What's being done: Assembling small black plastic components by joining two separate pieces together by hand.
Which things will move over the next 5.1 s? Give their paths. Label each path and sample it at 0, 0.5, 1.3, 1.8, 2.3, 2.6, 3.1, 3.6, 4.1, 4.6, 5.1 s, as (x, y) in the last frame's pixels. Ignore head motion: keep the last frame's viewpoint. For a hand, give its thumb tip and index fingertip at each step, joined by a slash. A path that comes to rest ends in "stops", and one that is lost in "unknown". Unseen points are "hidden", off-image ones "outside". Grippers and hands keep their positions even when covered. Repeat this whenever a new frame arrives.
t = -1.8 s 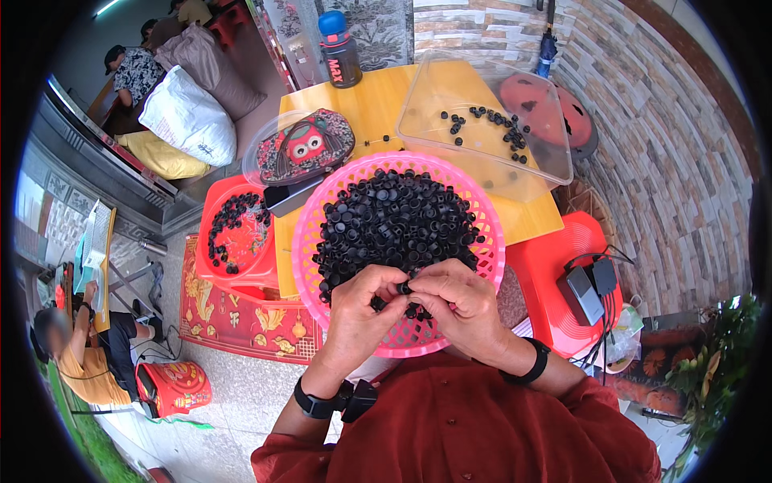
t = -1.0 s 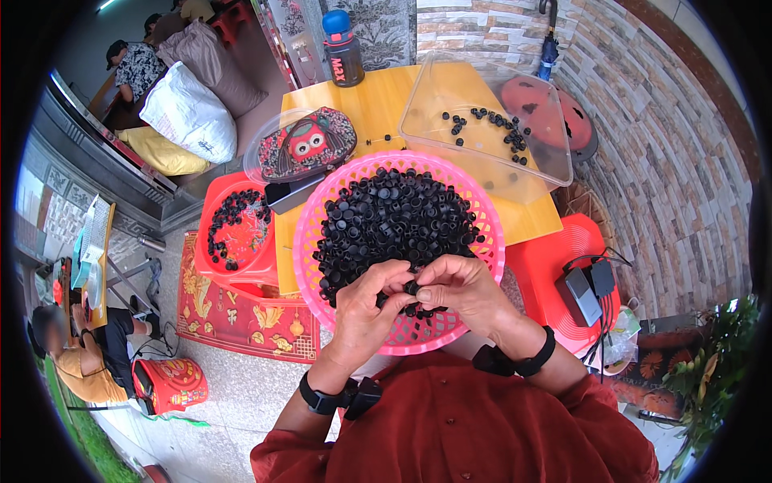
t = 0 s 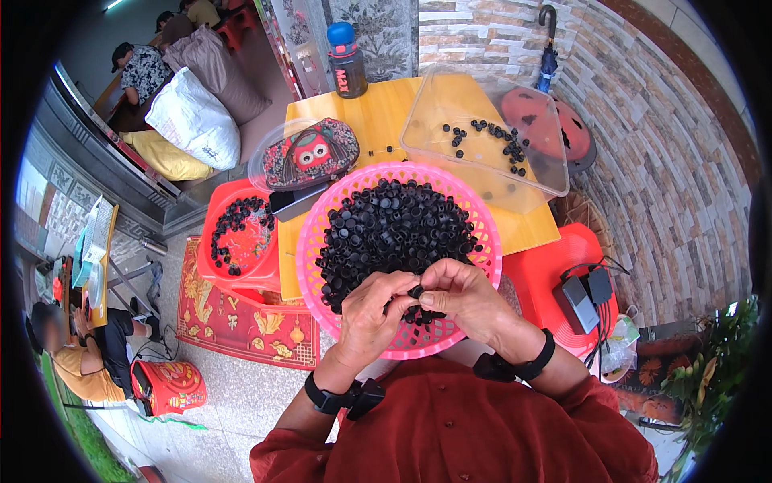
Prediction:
black plastic cap assembly: (415, 292) (421, 292) (426, 290) (422, 289) (425, 297) (426, 299) (426, 300) (428, 304) (483, 222) (525, 143) (525, 143)
left hand: (412, 296)/(412, 278) (419, 297)/(413, 281) (422, 296)/(423, 282) (422, 297)/(422, 277) (430, 305)/(424, 288) (429, 307)/(428, 289) (429, 307)/(424, 290) (437, 313)/(429, 294) (412, 289)/(405, 263) (407, 320)/(417, 300) (381, 314)/(381, 303)
right hand: (424, 298)/(425, 283) (433, 295)/(430, 281) (438, 288)/(434, 277) (438, 290)/(435, 277) (435, 298)/(434, 284) (435, 300)/(435, 284) (438, 297)/(434, 284) (438, 303)/(441, 291) (493, 224)/(493, 215) (551, 158)/(533, 155) (427, 285)/(421, 282)

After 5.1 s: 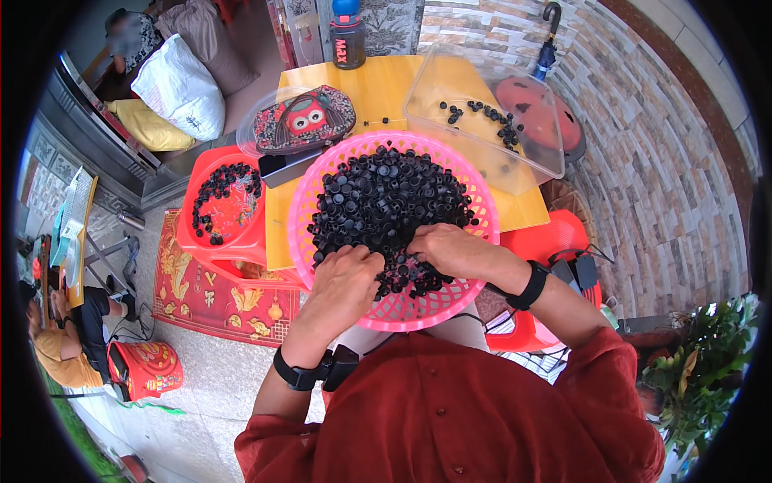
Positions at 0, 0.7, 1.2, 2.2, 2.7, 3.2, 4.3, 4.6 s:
round black plastic cap: hidden (354, 240) (368, 246) (367, 247) (435, 258) (489, 232) (479, 222) hidden
left hand: (374, 287)/(375, 274) (356, 249)/(353, 238) (371, 258)/(368, 231) (371, 263)/(361, 222) (429, 273)/(436, 233) (357, 293)/(360, 284) (399, 283)/(398, 277) (403, 276)/(406, 265)
right hand: (421, 258)/(414, 255) (427, 271)/(427, 269) (423, 254)/(418, 249) (455, 244)/(453, 238) (447, 246)/(446, 265) (502, 222)/(478, 231) (490, 211)/(470, 220) (499, 204)/(482, 192)

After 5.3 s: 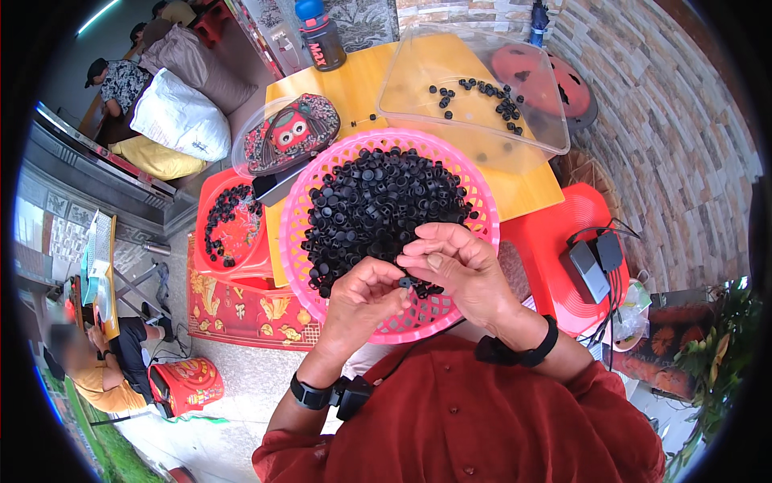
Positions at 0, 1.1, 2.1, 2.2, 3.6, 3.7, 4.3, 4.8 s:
round black plastic cap: hidden (417, 268) (423, 286) (422, 286) (432, 286) (432, 284) (402, 279) (402, 277)
round black plastic cap: hidden hidden hidden hidden hidden hidden (370, 271) (388, 274)
left hand: (404, 292)/(401, 276) (408, 266)/(408, 266) (422, 296)/(417, 281) (421, 296)/(417, 282) (317, 264)/(317, 254) (318, 265)/(318, 255) (364, 273)/(360, 265) (381, 278)/(390, 256)
right hand: (433, 254)/(420, 231) (423, 264)/(419, 256) (432, 284)/(433, 276) (431, 284)/(432, 278) (453, 278)/(434, 279) (450, 278)/(432, 278) (413, 278)/(403, 269) (412, 282)/(404, 271)

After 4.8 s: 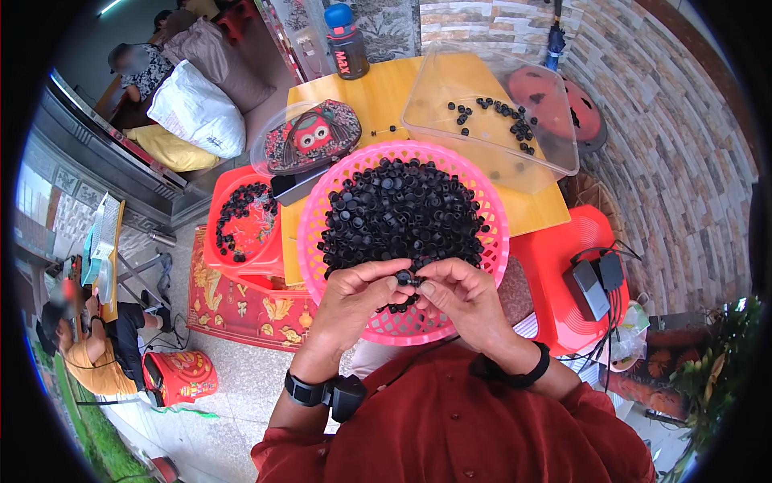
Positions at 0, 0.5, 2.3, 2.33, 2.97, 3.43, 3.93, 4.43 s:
left hand: (396, 281)/(406, 261) (390, 282)/(402, 266) (407, 294)/(410, 273) stops

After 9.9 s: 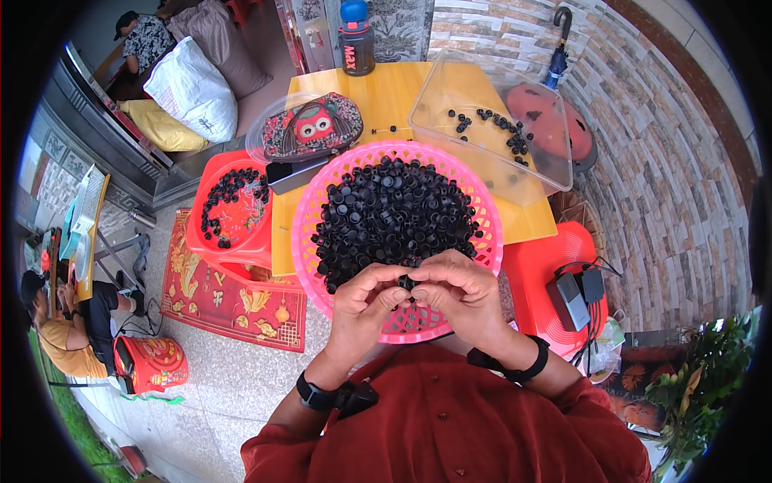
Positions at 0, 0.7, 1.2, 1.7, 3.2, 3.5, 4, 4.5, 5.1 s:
left hand: (404, 292)/(408, 271) (397, 290)/(404, 272) (396, 291)/(405, 273) (403, 294)/(407, 270) (408, 295)/(408, 273) (408, 296)/(408, 273) (413, 297)/(413, 275) (410, 298)/(411, 277) (420, 290)/(415, 256)
right hand: (421, 287)/(416, 273) (425, 285)/(424, 273) (424, 286)/(420, 275) (425, 287)/(417, 276) (418, 292)/(417, 279) (421, 289)/(420, 277) (427, 290)/(427, 287) (420, 290)/(420, 282) (437, 269)/(424, 253)

